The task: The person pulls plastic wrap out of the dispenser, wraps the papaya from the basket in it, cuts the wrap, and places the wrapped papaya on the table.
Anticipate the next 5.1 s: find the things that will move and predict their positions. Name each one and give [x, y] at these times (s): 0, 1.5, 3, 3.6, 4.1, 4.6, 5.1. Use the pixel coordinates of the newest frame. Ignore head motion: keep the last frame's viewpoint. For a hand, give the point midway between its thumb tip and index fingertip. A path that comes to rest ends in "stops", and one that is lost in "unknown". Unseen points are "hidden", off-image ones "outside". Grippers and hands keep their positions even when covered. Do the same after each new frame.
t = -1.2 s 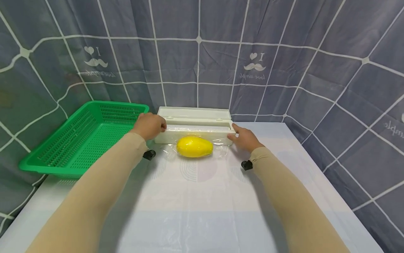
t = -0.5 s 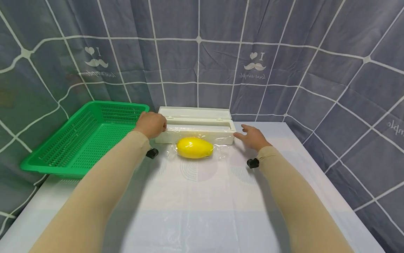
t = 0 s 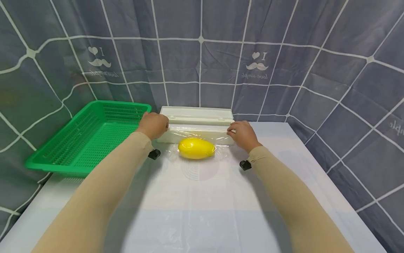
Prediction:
yellow papaya: [196, 149] [196, 149] [197, 152] [198, 154] [199, 154] [193, 155] [195, 158]
clear plastic wrap sheet: [197, 138] [197, 141] [205, 151] [204, 154] [201, 154] [194, 155] [195, 158]
left hand: [161, 130] [159, 135] [186, 152] stops
right hand: [225, 133] [228, 138] [229, 153] [230, 159] [211, 138] [197, 149] [199, 155]

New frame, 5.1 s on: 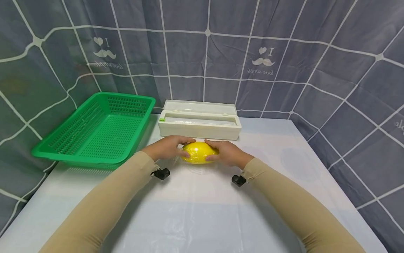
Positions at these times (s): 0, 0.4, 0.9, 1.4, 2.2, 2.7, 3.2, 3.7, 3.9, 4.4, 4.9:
clear plastic wrap sheet: [199, 153] [199, 152] [200, 154] [200, 154] [200, 155] [200, 158] [197, 158] [197, 158] [197, 158] [198, 162] [197, 165]
left hand: [191, 149] [190, 151] [189, 151] [190, 151] [188, 153] [188, 157] stops
right hand: [202, 150] [205, 148] [207, 151] [207, 152] [209, 154] [211, 154] [209, 151] [207, 151] [205, 154] stops

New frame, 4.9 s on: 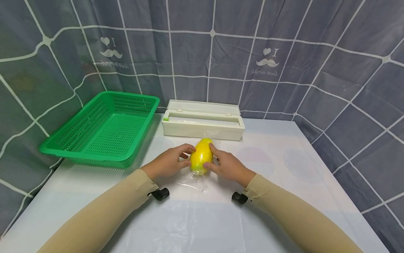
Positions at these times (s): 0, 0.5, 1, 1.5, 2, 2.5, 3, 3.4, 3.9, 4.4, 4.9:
left hand: [192, 158] [193, 158] [193, 162] [193, 163] [186, 181] [187, 187] [188, 186] [188, 185] [188, 184] [188, 180] [190, 172]
right hand: [204, 154] [203, 155] [202, 157] [210, 170] [210, 179] [209, 180] [210, 180] [210, 187] [208, 183] [208, 183] [209, 172]

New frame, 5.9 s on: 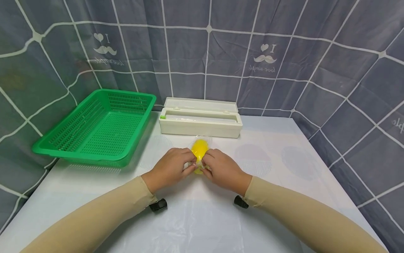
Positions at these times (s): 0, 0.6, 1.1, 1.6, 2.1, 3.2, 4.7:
left hand: [194, 167] [192, 160] [195, 156] [195, 154] [197, 156] [197, 153] [197, 160]
right hand: [201, 170] [200, 161] [204, 152] [206, 149] [203, 152] stops

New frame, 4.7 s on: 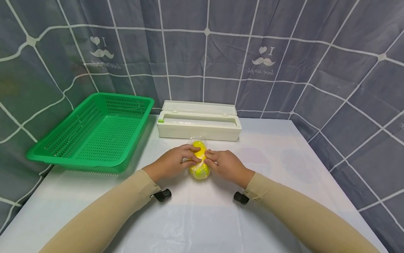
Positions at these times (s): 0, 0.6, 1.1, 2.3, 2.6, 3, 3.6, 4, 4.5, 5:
left hand: [195, 164] [194, 165] [193, 163] [198, 161] [197, 160] [196, 160] [196, 161] [196, 164] [190, 157] [184, 158]

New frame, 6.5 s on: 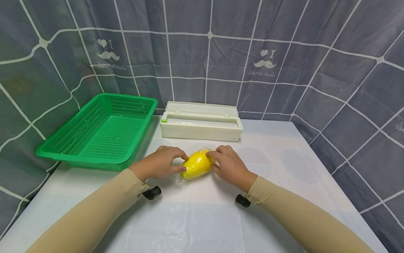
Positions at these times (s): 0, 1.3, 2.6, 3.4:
left hand: [185, 166] [189, 187] [192, 179] [194, 173]
right hand: [207, 162] [205, 159] [203, 186] [203, 174]

